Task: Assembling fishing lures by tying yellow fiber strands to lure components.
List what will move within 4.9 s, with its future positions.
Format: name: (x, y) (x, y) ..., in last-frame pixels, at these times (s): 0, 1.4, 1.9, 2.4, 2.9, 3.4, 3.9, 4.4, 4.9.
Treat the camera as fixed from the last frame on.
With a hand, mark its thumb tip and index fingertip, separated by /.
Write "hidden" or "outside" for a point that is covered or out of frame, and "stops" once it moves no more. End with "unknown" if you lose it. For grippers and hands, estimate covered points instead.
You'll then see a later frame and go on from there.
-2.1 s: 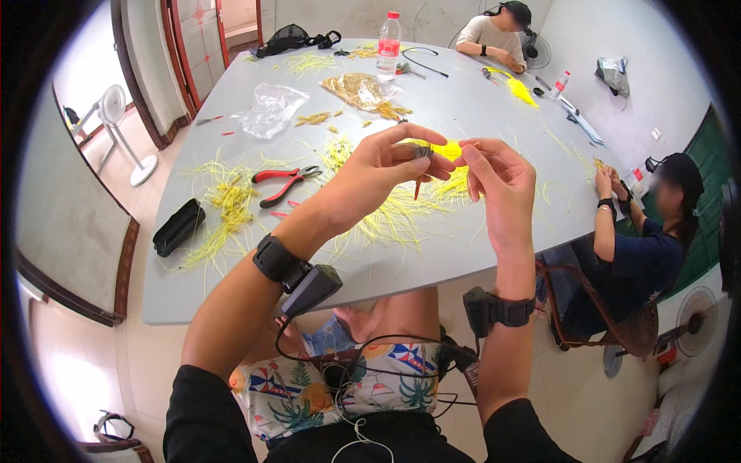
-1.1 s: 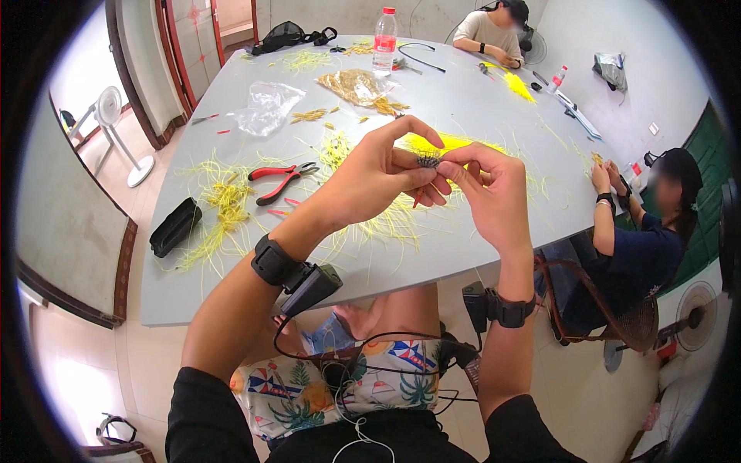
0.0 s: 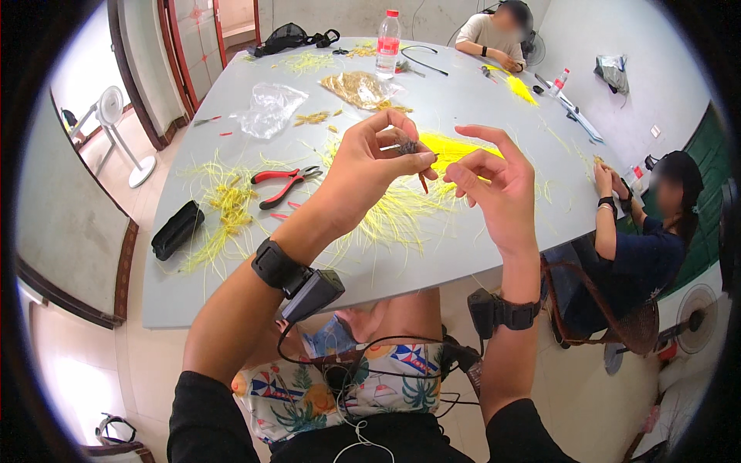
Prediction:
left hand: (431, 156)/(419, 140) (434, 157)/(414, 146) (439, 163)/(415, 150) (443, 163)/(414, 153) (442, 168)/(414, 156) (443, 158)/(439, 148) (437, 151)/(433, 157) (429, 175)/(432, 159) (417, 168)/(419, 157)
right hand: (449, 166)/(455, 135) (452, 161)/(445, 143) (459, 159)/(448, 148) (455, 162)/(446, 151) (445, 163)/(443, 164) (445, 161)/(444, 161) (437, 170)/(439, 168) stops

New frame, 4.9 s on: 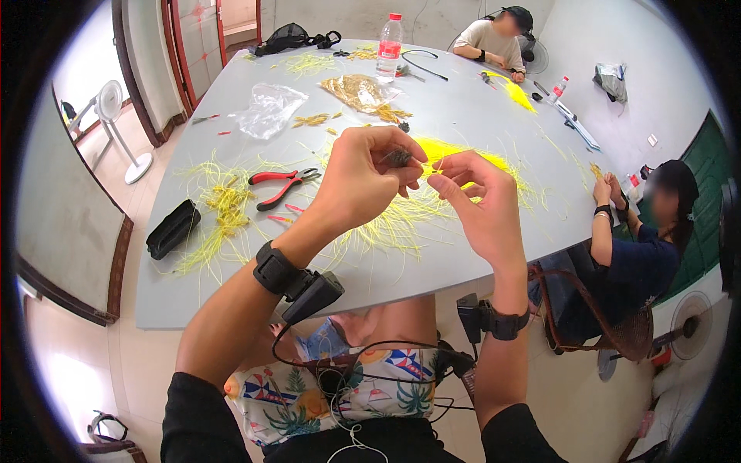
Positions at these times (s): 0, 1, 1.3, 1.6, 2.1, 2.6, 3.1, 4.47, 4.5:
gray bristly tool with red stem: (398, 160) (398, 159) (405, 160) (394, 151) (377, 151) (351, 162) (330, 159) hidden hidden
thin yellow fiber strand: (430, 171) (417, 172) (421, 175) (424, 178) (437, 187) hidden hidden hidden hidden
left hand: (417, 173)/(418, 163) (393, 163)/(413, 157) (394, 161)/(415, 161) (385, 156)/(407, 151) (402, 127)/(404, 128) (371, 134)/(365, 142) (334, 138)/(337, 125) (380, 189)/(378, 188) (382, 191)/(380, 189)
right hand: (435, 174)/(438, 173) (415, 178)/(420, 186) (420, 177)/(426, 189) (420, 181)/(424, 195) (434, 159)/(426, 168) (441, 196)/(437, 201) (477, 194)/(473, 189) (449, 195)/(428, 188) (452, 194)/(430, 186)

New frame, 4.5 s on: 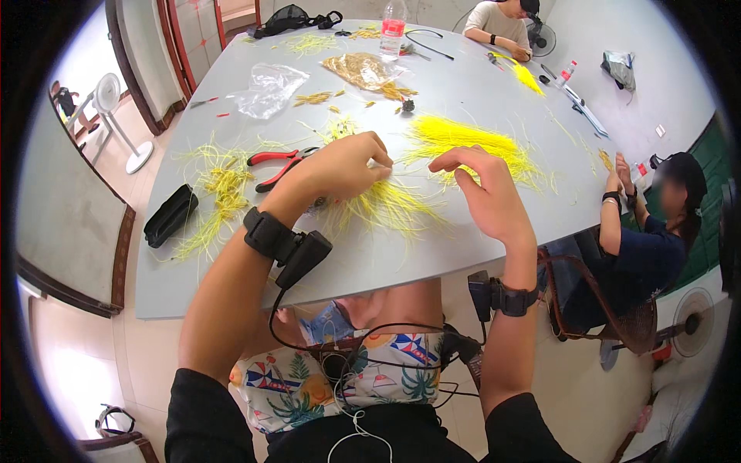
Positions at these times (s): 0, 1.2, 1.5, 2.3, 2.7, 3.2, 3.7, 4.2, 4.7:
gray bristly tool with red stem: hidden (357, 128) (357, 126) (369, 167) (376, 173) (382, 174) (391, 151) (395, 163) (399, 160)
thin yellow fiber strand: (391, 169) (408, 132) (408, 128) (422, 137) (419, 142) (423, 144) (415, 150) (403, 161) (396, 167)
left hand: (386, 170)/(384, 169) (400, 138)/(402, 125) (402, 134)/(401, 124) (416, 132)/(416, 131) (417, 125)/(423, 124) (419, 125)/(428, 127) (398, 78)/(446, 107) (413, 92)/(451, 124) (404, 85)/(448, 117)
right hand: (459, 174)/(436, 165) (435, 165)/(422, 143) (430, 166)/(417, 144) (429, 156)/(422, 145) (426, 147)/(414, 146) (436, 147)/(425, 150) (424, 153)/(422, 151) (408, 166)/(409, 164) (405, 171)/(411, 161)

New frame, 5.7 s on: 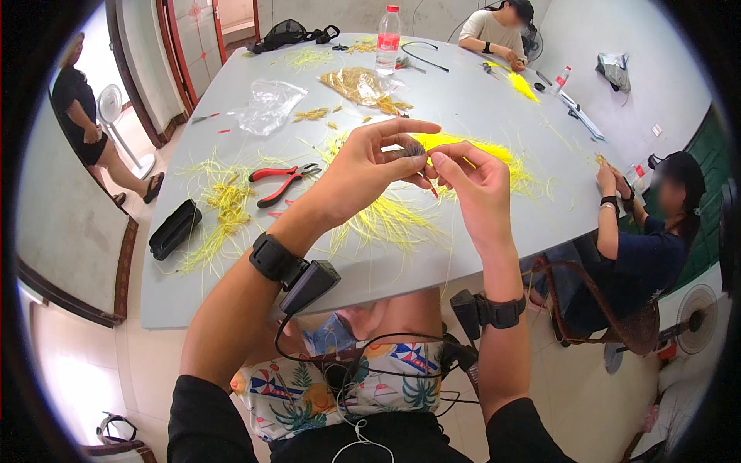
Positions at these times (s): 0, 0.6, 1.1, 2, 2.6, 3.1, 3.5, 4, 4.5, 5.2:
gray bristly tool with red stem: (416, 153) (417, 166) (414, 153) (390, 140) (393, 147) (390, 152) (384, 146) (394, 152) (389, 146) (362, 124)
thin yellow fiber strand: (431, 155) (424, 167) (429, 158) (454, 191) (456, 194) (430, 162) (426, 158) (417, 165) (417, 160) (437, 178)
left hand: (432, 159)/(441, 129) (429, 173)/(435, 134) (429, 161)/(434, 143) (409, 144)/(400, 135) (416, 153)/(403, 142) (420, 161)/(398, 153) (423, 158)/(389, 149) (406, 165)/(409, 157) (386, 154)/(407, 150) (380, 131)/(384, 124)
right hand: (436, 156)/(431, 153) (430, 166)/(428, 163) (433, 160)/(430, 160) (472, 147)/(439, 170) (469, 148)/(437, 167) (462, 151)/(434, 176) (438, 153)/(431, 163) (419, 166)/(427, 173) (419, 168)/(426, 174) (433, 161)/(434, 168)

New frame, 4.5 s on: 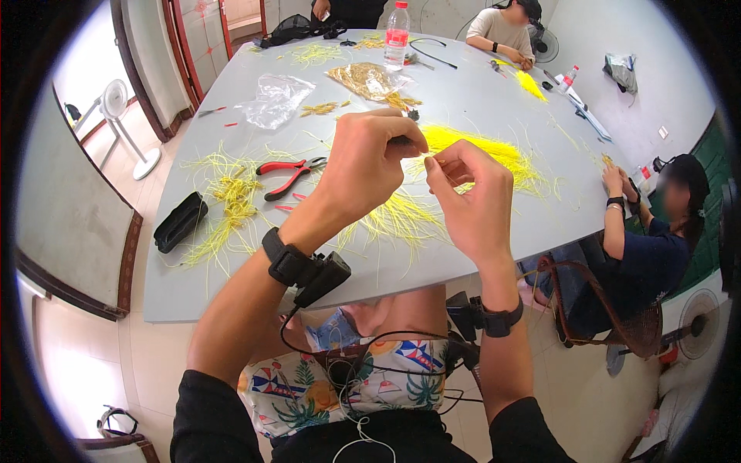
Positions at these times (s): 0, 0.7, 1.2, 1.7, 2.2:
gray bristly tool with red stem: (399, 141) (372, 118) (397, 127) (387, 187) (433, 209)
thin yellow fiber strand: (427, 155) (447, 174) (472, 157) (449, 160) (474, 157)
left hand: (396, 149)/(417, 145) (390, 126)/(394, 119) (442, 135)/(446, 127) (408, 151)/(422, 142) (384, 163)/(404, 125)
right hand: (429, 163)/(437, 170) (443, 157)/(445, 164) (476, 149)/(461, 158) (452, 154)/(447, 161) (479, 149)/(470, 160)

